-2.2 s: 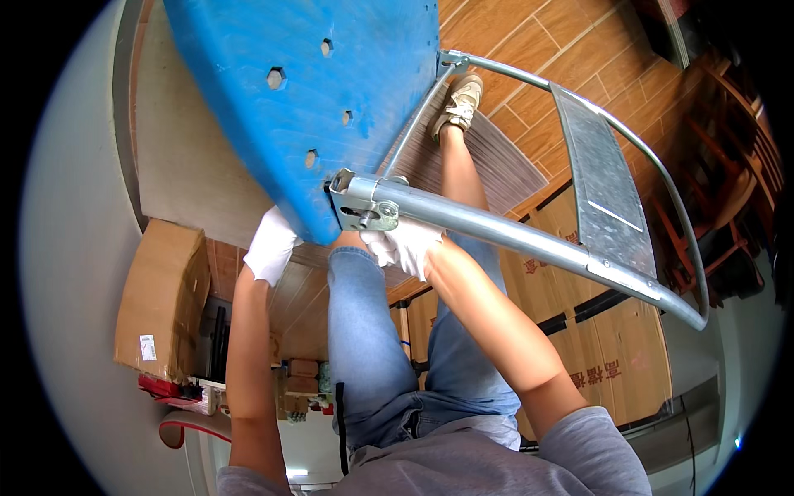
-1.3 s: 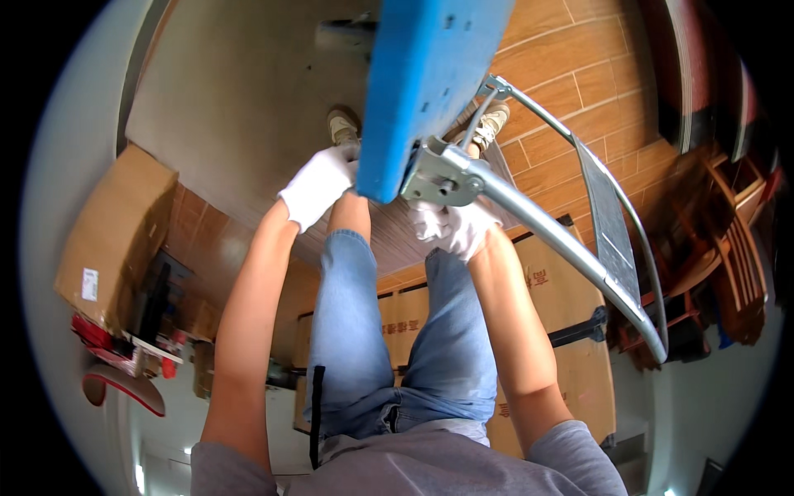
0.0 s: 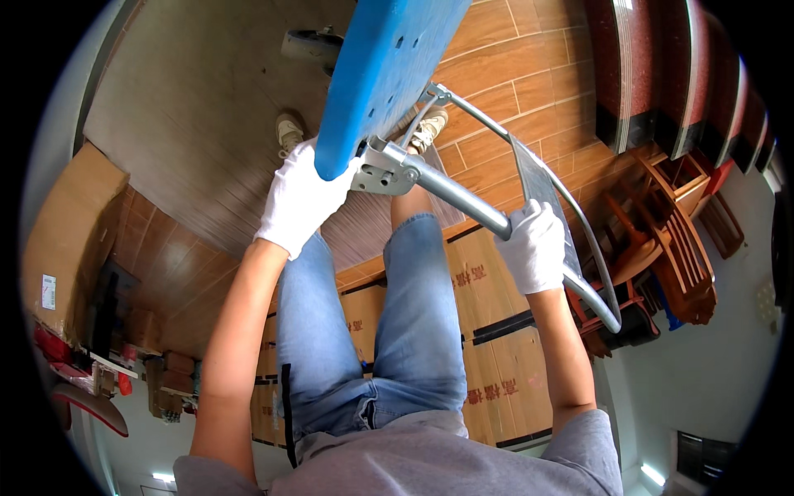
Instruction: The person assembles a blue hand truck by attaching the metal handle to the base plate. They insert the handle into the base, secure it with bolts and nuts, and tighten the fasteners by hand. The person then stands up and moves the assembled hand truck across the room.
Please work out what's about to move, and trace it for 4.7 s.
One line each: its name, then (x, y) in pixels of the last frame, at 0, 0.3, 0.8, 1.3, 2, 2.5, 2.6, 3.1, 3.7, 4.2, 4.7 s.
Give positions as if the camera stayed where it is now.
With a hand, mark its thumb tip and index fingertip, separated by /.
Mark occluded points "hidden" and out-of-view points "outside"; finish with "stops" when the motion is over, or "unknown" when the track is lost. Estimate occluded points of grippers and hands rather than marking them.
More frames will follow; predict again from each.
blue hand truck base plate: (387, 68) (385, 60) (367, 63) (356, 59) (386, 40) (389, 18) (389, 20) (388, 17) (397, 6) (387, 25) (386, 27)
silver metal hand truck handle: (521, 205) (524, 199) (521, 207) (533, 209) (539, 194) (522, 186) (523, 185) (523, 186) (515, 187) (510, 204) (517, 184)
left hand: (358, 162)/(343, 152) (350, 162)/(336, 149) (306, 146)/(296, 151) (290, 146)/(288, 159) (344, 161)/(311, 130) (338, 152)/(307, 133) (338, 154)/(310, 136) (327, 149)/(306, 125) (324, 145)/(298, 117) stops
right hand: (506, 223)/(517, 229) (509, 227)/(517, 232) (482, 242)/(485, 233) (487, 229)/(483, 220) (491, 215)/(483, 212) (479, 217)/(474, 211) (479, 217)/(475, 211) (471, 218)/(469, 214) (462, 224)/(463, 216) (485, 139)/(477, 135) (368, 96)/(375, 101)

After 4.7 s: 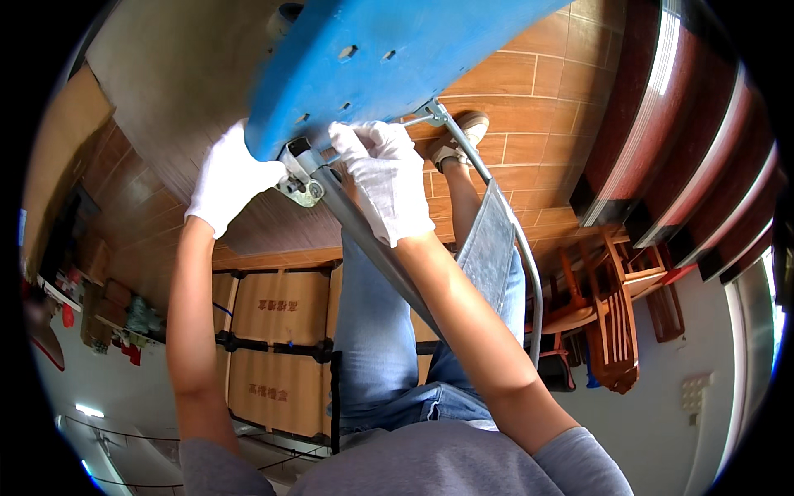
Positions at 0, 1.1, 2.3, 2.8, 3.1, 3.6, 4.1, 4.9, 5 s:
blue hand truck base plate: (391, 52) (411, 17) (370, 32) (380, 22) (401, 7) (401, 11) outside stops
silver metal hand truck handle: (459, 258) (436, 250) (432, 213) (410, 225) (389, 233) (405, 248) (409, 247) (409, 254) (410, 254)
left hand: (280, 166)/(266, 127) (279, 163)/(268, 126) (271, 170)/(258, 144) (276, 162)/(263, 134) (248, 131)/(269, 129) (300, 175)/(297, 175) (315, 145)/(303, 134) (318, 144)/(311, 143) (314, 146)/(307, 143)
right hand: (340, 133)/(347, 135) (312, 133)/(312, 137) (326, 165)/(317, 157) (324, 140)/(324, 142) (315, 120)/(312, 141) (338, 112)/(337, 120) (356, 122)/(357, 120) (339, 113)/(359, 114) (340, 114)/(355, 113)

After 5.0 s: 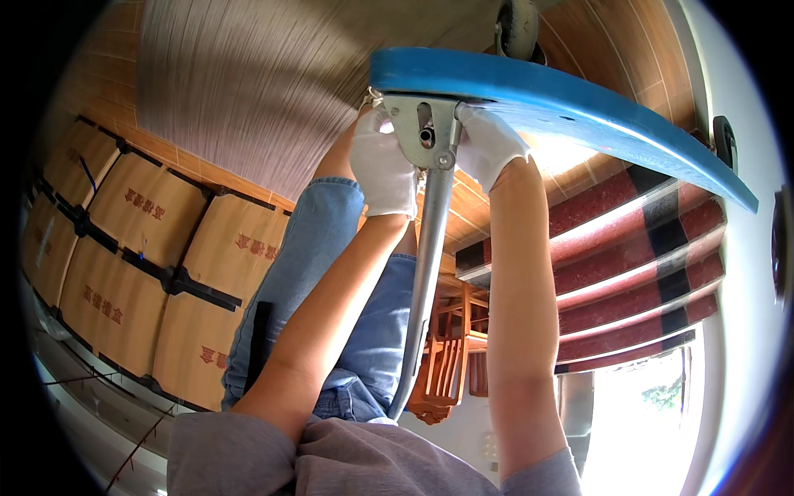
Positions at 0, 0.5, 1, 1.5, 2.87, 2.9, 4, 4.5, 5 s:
silver metal hand truck handle: (428, 267) (422, 265) (421, 265) (421, 264) (442, 295) stops
small black bolt: hidden hidden hidden hidden (498, 210) (509, 212) hidden (479, 227) (451, 213)
left hand: (419, 126)/(404, 110) (415, 121)/(394, 107) (411, 114)/(398, 102) (413, 116)/(398, 101) (412, 209)/(412, 202) (414, 219)/(417, 221) (476, 316)/(479, 330) (489, 188)/(495, 200) (459, 216)/(482, 184)
right hand: (450, 118)/(450, 122) (439, 123)/(432, 116) (433, 128)/(428, 114) (442, 122)/(435, 114) (492, 207)/(480, 184) (504, 207)/(495, 178) (542, 228)/(552, 191) (508, 249)/(531, 238) (444, 229)/(461, 215)

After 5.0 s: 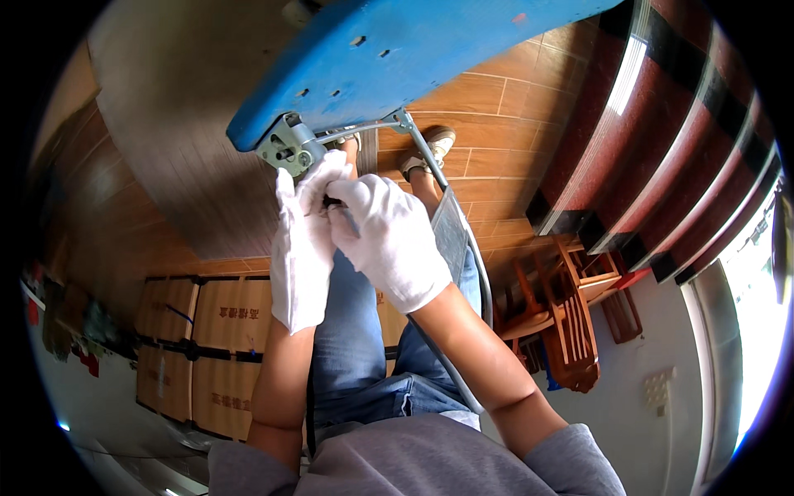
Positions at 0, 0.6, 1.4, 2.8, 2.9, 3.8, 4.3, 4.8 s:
blue hand truck base plate: (397, 43) (387, 51) (416, 24) (414, 38) (416, 39) (394, 47) stops
silver metal hand truck handle: (432, 263) (427, 240) (396, 260) (396, 265) (399, 263) (411, 253) (402, 257) (399, 256)
left hand: (340, 199)/(342, 162) (238, 97)/(241, 88) (273, 135)/(270, 99) (279, 138)/(273, 104) (278, 135)/(270, 102) (272, 135)/(265, 103) stops
right hand: (339, 216)/(339, 197) (298, 125)/(304, 121) (327, 150)/(299, 124) (320, 154)/(306, 139) (322, 155)/(307, 134) (296, 132)/(302, 129) (291, 144)/(302, 130) (294, 122)/(302, 125)

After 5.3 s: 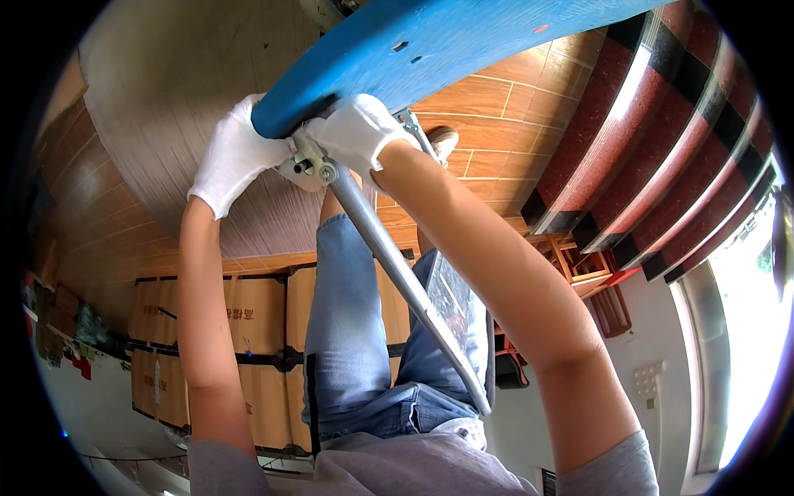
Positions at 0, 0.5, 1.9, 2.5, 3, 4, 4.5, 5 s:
blue hand truck base plate: (422, 43) (428, 46) (426, 37) (425, 39) (427, 36) (417, 47) (394, 54) (393, 48)
silver metal hand truck handle: (419, 273) (425, 273) (423, 279) (421, 272) (418, 273) (430, 265) (429, 262) (432, 257)
right hand: (310, 134)/(323, 131) (309, 133)/(322, 132) (303, 129)/(311, 126) (336, 120)/(345, 122) (305, 129)/(319, 121) (323, 136)/(318, 137) (296, 138)/(306, 141) (356, 137)/(347, 142)

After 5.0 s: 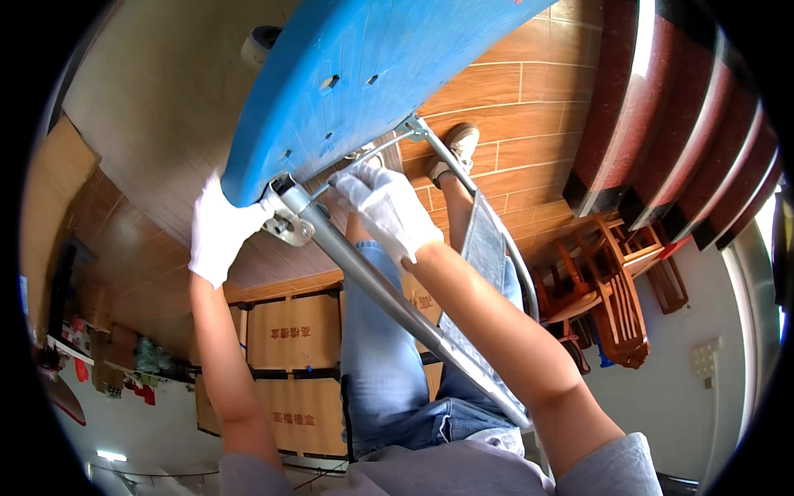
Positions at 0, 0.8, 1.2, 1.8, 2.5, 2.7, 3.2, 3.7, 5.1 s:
blue hand truck base plate: (360, 72) (356, 75) (356, 74) (359, 72) (357, 72) (357, 73) (352, 76) (353, 75) (336, 89)
silver metal hand truck handle: (447, 285) (442, 266) (442, 271) (433, 283) (438, 283) (440, 284) (440, 286) (446, 283) (444, 292)
left hand: (277, 198)/(248, 169) (267, 202)/(245, 174) (267, 202)/(245, 175) (275, 199)/(246, 170) (277, 196)/(245, 167) (276, 196)/(247, 169) (274, 196)/(244, 171) (268, 196)/(243, 165) (260, 192)/(237, 162)
right hand: (342, 181)/(338, 184) (285, 191)/(298, 203) (286, 178)/(292, 180) (276, 183)/(284, 186) (280, 183)/(288, 183) (274, 183)/(281, 187) (282, 185)/(286, 180) (289, 176)/(299, 178) (266, 183)/(281, 193)

